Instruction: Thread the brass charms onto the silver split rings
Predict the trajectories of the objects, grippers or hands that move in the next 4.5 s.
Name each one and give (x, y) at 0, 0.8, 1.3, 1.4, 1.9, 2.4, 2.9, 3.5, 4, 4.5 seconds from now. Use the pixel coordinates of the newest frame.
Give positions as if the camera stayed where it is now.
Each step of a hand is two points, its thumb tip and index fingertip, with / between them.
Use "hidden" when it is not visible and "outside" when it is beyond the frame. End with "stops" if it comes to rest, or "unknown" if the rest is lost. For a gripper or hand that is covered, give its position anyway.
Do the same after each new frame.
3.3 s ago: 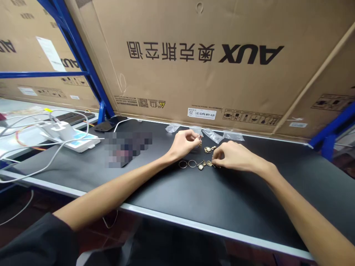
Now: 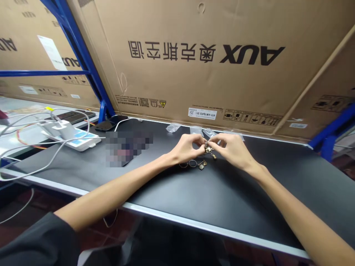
silver split ring: (192, 163) (192, 163) (192, 163) (192, 163) (192, 163) (194, 163) (203, 144) (207, 146) (208, 147) (201, 140)
left hand: (206, 148)/(205, 150) (203, 142)/(206, 141) (203, 140)/(202, 143) (201, 139)/(199, 144) (198, 137)/(194, 148) (190, 160)/(191, 163) (201, 146)/(201, 146) (210, 148)/(209, 153) (210, 147)/(209, 152) (202, 143)/(201, 144)
right hand: (210, 143)/(209, 146) (209, 144)/(208, 146) (210, 144)/(209, 145) (209, 145)/(208, 146) (208, 144)/(206, 143) (211, 142)/(209, 143) (207, 146)/(206, 147) (211, 143)/(207, 146) (210, 144)/(207, 146) (214, 153)/(214, 156)

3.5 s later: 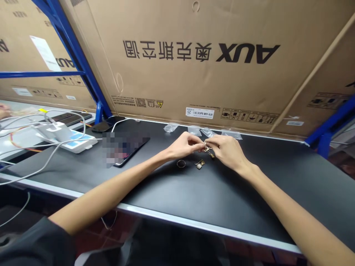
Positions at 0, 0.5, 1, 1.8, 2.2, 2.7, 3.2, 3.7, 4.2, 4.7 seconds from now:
silver split ring: (204, 146) (205, 146) (199, 140) (200, 145) (197, 141) (198, 141) (198, 140) (198, 140) (199, 140) (202, 145)
round pale-faced brass charm: (199, 166) (199, 166) (199, 166) (199, 166) (199, 166) (199, 166) (199, 166) (198, 164) (206, 141) (206, 144)
cylindrical brass charm: (212, 156) (212, 156) (210, 153) (203, 143) hidden hidden hidden hidden hidden hidden
left hand: (207, 147)/(206, 152) (207, 147)/(206, 152) (199, 142)/(199, 144) (203, 148)/(201, 150) (198, 142)/(197, 144) (197, 142)/(197, 144) (197, 142)/(197, 144) (197, 142)/(197, 144) (201, 144)/(200, 145) (203, 148)/(204, 150)
right hand: (208, 143)/(204, 146) (208, 143)/(204, 146) (212, 152)/(212, 155) (206, 143)/(204, 147) (206, 148)/(203, 148) (206, 156)/(205, 159) unknown

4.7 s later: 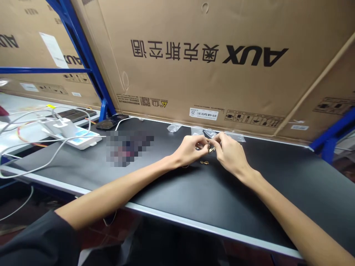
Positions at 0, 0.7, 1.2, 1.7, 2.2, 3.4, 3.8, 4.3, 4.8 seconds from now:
silver split ring: (206, 146) (201, 138) (205, 140) (206, 144) (205, 144) hidden (201, 149) stops
silver split ring: (184, 164) (184, 164) (184, 164) (184, 164) (184, 164) (184, 164) (188, 162) (203, 155) (207, 145)
flat brass charm: (205, 163) (202, 162) (209, 142) (208, 144) (208, 145) hidden hidden hidden hidden
long brass charm: hidden hidden hidden hidden hidden (227, 151) (226, 149) (220, 141) (213, 147)
left hand: (208, 148)/(208, 151) (202, 137)/(202, 139) (206, 142)/(204, 145) (208, 145)/(207, 148) (205, 143)/(205, 146) unknown
right hand: (212, 141)/(214, 144) (205, 160)/(205, 159) (211, 144)/(209, 146) (211, 143)/(208, 145) (210, 146)/(208, 147) (227, 130)/(223, 134) (228, 147)/(229, 149) (221, 140)/(222, 144) (212, 146)/(211, 150)

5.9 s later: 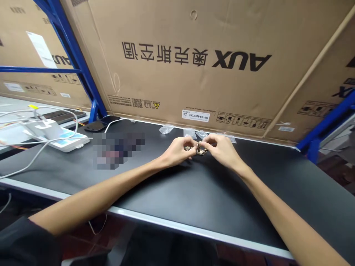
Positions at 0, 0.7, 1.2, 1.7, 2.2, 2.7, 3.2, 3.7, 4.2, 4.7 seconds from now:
small brass charm: (222, 156) (222, 156) (222, 156) (222, 156) (225, 155) (207, 153) (203, 152) (201, 151) hidden hidden
left hand: (199, 151)/(198, 152) (199, 150)/(196, 152) (197, 143)/(194, 147) (197, 150)/(195, 150) (199, 152)/(196, 153) (199, 148)/(197, 150) (201, 153)/(199, 154) (201, 153)/(198, 155) (199, 150)/(197, 151) (198, 149)/(201, 142)
right hand: (202, 143)/(202, 147) (200, 143)/(202, 147) (200, 145)/(201, 148) (226, 152)/(226, 153) (224, 151)/(228, 155) (213, 151)/(213, 156) (208, 147)/(207, 152) (205, 145)/(204, 150) (211, 144)/(209, 145) (213, 151)/(212, 154)

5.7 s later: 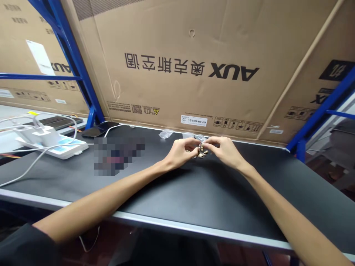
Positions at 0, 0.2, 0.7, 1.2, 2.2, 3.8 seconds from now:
silver split ring: (200, 148) (200, 148) (197, 146) (195, 146) (195, 147) (189, 167)
left hand: (201, 150)/(203, 146) (201, 151)/(203, 146) (200, 147)/(200, 141) (194, 141)/(194, 141) (194, 145)/(192, 149) (189, 160)/(195, 165)
right hand: (205, 145)/(202, 147) (204, 145)/(201, 147) (201, 148)/(198, 146) (199, 149)/(196, 146) (198, 148)/(196, 151) (198, 155)/(194, 151)

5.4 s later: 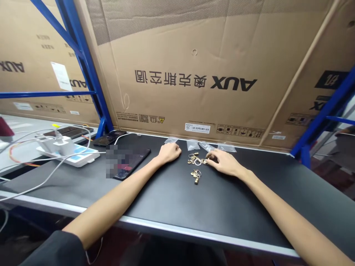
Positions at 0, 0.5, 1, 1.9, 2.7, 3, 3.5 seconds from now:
silver split ring: (197, 162) (197, 162) (197, 162) (201, 163) (203, 155) stops
right hand: (207, 159)/(208, 158) (210, 162)/(213, 165) (210, 163)/(212, 163) (208, 164)/(208, 166) (208, 156)/(205, 159) (208, 157)/(206, 160) (210, 154)/(206, 154)

